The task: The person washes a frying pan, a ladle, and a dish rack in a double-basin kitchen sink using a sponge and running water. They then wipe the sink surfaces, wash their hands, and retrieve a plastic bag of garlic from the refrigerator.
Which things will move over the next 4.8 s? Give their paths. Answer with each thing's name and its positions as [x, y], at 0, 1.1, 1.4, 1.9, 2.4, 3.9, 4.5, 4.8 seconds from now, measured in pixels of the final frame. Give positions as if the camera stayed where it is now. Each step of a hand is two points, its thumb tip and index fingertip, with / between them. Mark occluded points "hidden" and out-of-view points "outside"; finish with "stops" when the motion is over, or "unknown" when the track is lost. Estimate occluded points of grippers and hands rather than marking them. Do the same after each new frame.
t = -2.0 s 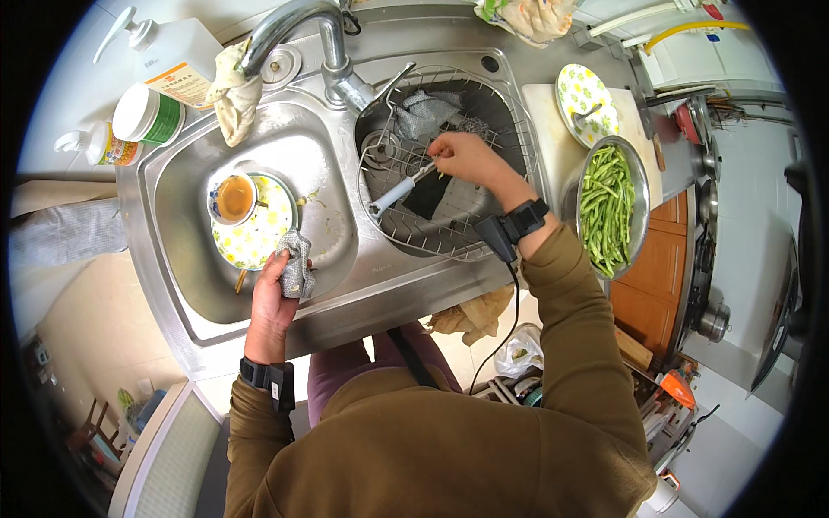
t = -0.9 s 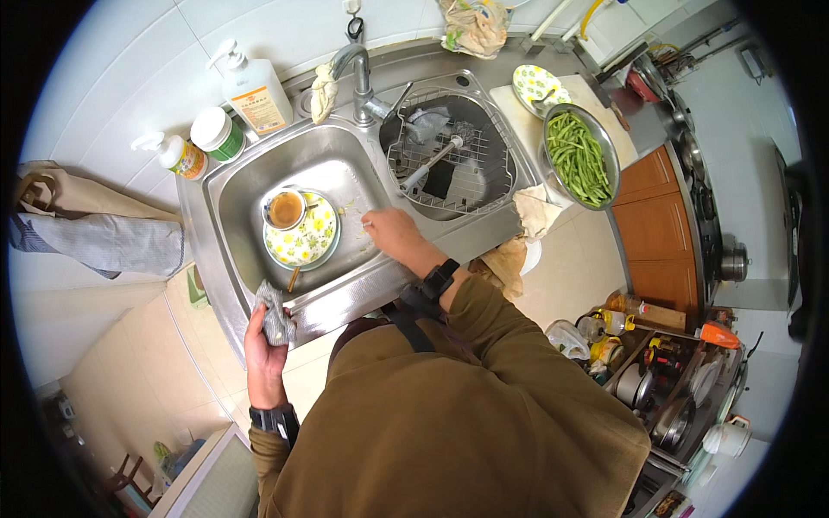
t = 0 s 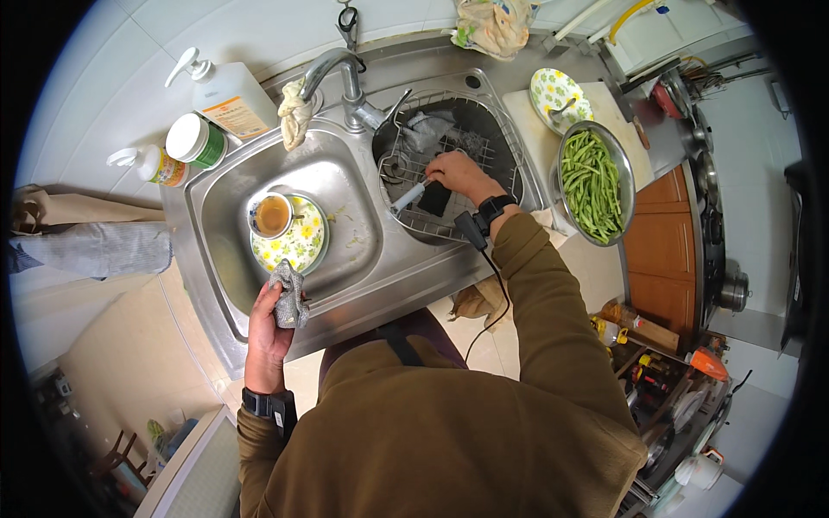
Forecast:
grey mesh scrubbing cloth: [289, 295] [247, 256] [301, 189] [324, 169] [306, 160] hidden [314, 164] [315, 154]
left hand: [277, 283]/[286, 274] [226, 243]/[249, 227] [285, 188]/[291, 177] [302, 167]/[310, 160] [287, 168]/[286, 167] [288, 170]/[310, 157] [272, 273]/[283, 269] [272, 291]/[281, 287]
right hand: [432, 176]/[430, 172] [362, 213]/[362, 206] [401, 109]/[391, 93] [388, 155]/[382, 132] [322, 173]/[322, 160] [298, 182]/[299, 166] [312, 160]/[303, 156] [320, 147]/[316, 157]

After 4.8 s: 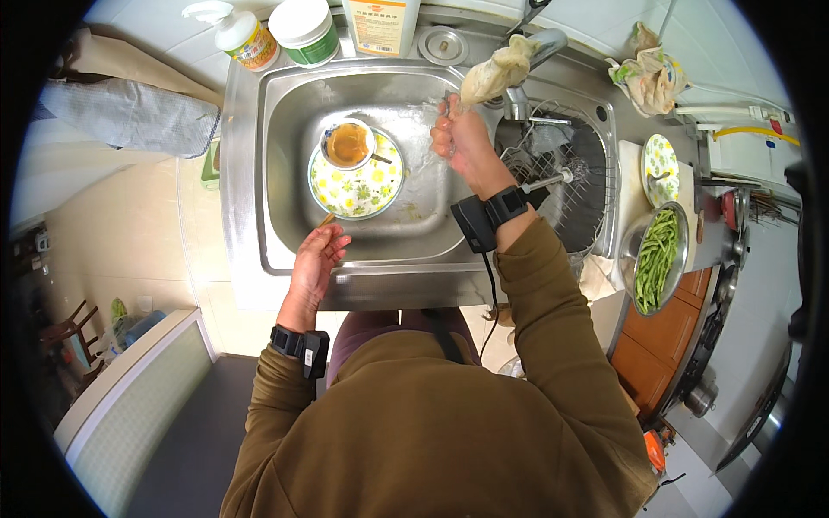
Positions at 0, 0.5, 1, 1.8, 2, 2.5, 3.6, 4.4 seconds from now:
grey mesh scrubbing cloth: [447, 109] [439, 125] [428, 108] [593, 213] [593, 213] hidden hidden hidden
left hand: [324, 228]/[335, 227] [326, 236]/[334, 234] [335, 229]/[341, 229] [378, 211]/[383, 211] [377, 213]/[382, 212] [334, 189]/[347, 199] [301, 204]/[310, 200] [278, 222]/[287, 220]
right hand: [448, 102]/[441, 110] [451, 103]/[437, 100] [426, 100]/[422, 113] [577, 215]/[584, 222] [591, 193]/[588, 185] [437, 106]/[426, 107] [493, 138]/[484, 145] outside

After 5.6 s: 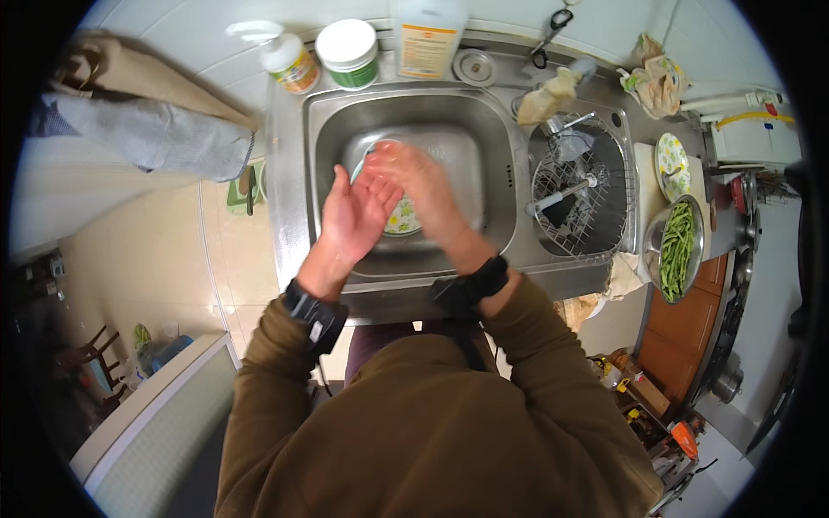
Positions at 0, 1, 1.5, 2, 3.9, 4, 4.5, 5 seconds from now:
left hand: [340, 168]/[385, 160] [413, 189]/[417, 186] [448, 214]/[453, 202] [461, 209]/[448, 189] [416, 186]/[431, 199] [401, 179]/[422, 197] [428, 186]/[435, 182] [442, 189]/[443, 185]
right hand: [403, 156]/[381, 151] [436, 185]/[409, 182] [439, 176]/[431, 187] [439, 170]/[418, 204] [431, 248]/[416, 225] [437, 242]/[416, 226] [475, 187]/[424, 189] [483, 183]/[424, 192]

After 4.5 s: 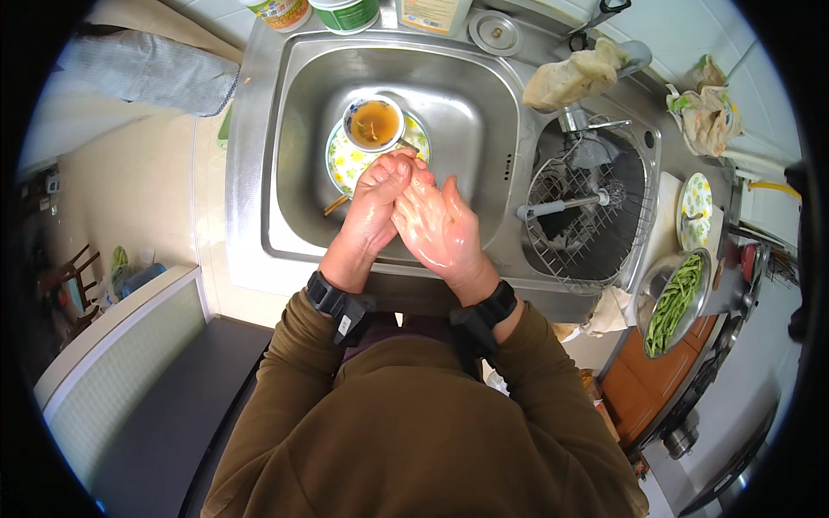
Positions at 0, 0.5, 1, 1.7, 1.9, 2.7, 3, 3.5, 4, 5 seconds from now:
left hand: [399, 160]/[409, 156] [412, 167]/[417, 162] [362, 145]/[402, 174] [428, 169]/[435, 204] [433, 177]/[435, 210] [415, 165]/[441, 172] [404, 167]/[423, 159] [437, 118]/[453, 121] [474, 105]/[488, 105] [439, 113]/[464, 115]
right hand: [457, 172]/[395, 161] [468, 170]/[393, 165] [468, 167]/[391, 185] [417, 209]/[439, 244] [421, 208]/[443, 240] [428, 193]/[415, 225] [431, 183]/[401, 169] [620, 132]/[623, 107] [589, 164]/[587, 151] [488, 103]/[469, 96]

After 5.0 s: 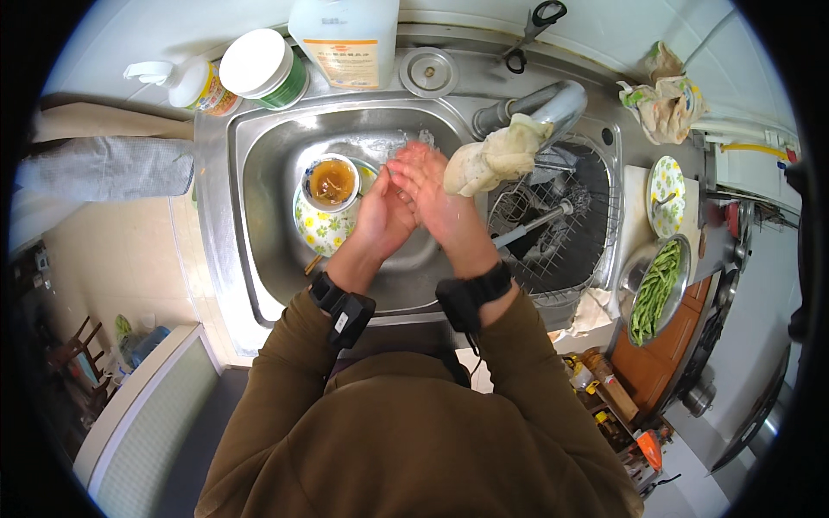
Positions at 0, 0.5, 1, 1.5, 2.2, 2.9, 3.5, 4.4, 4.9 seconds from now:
left hand: [387, 168]/[412, 164] [446, 210]/[452, 189] [438, 182]/[438, 161] [452, 184]/[436, 177] [418, 169]/[443, 168] [426, 206]/[434, 179] [422, 167]/[438, 165] [423, 232]/[426, 221] [423, 262]/[427, 247]
right hand: [430, 154]/[412, 147] [418, 165]/[415, 166] [406, 166]/[413, 178] [412, 157]/[402, 168] [424, 164]/[418, 140] [423, 157]/[420, 163] [478, 203]/[490, 183] [568, 302]/[584, 293] [571, 313]/[589, 304]

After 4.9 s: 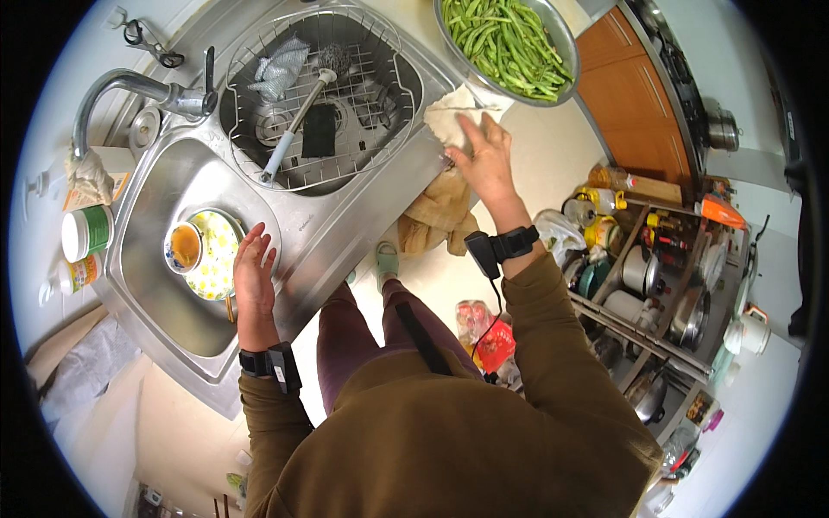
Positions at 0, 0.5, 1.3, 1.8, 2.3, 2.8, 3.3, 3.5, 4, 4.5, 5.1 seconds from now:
cream wiping rag: [457, 119] [429, 88] [382, 175] [252, 307] [250, 312] [231, 362] [270, 265] [252, 248] [268, 270] [275, 247] [431, 196]
left hand: [254, 239]/[259, 225] [275, 241]/[276, 232] [267, 253]/[267, 246] [236, 310]/[235, 302] [256, 318]/[241, 305] [255, 359]/[230, 352] [261, 285]/[249, 263] [229, 290]/[221, 285] [223, 268]/[247, 256] [242, 256]/[258, 232] [386, 277]/[364, 229]
right hand: [455, 148]/[460, 121] [427, 106]/[439, 87] [380, 205]/[379, 184] [270, 316]/[260, 305] [243, 313]/[239, 313] [270, 300]/[269, 301] [284, 260]/[286, 248] [269, 220]/[272, 212] [236, 308]/[231, 281] [288, 294]/[291, 279] [439, 222]/[446, 195]

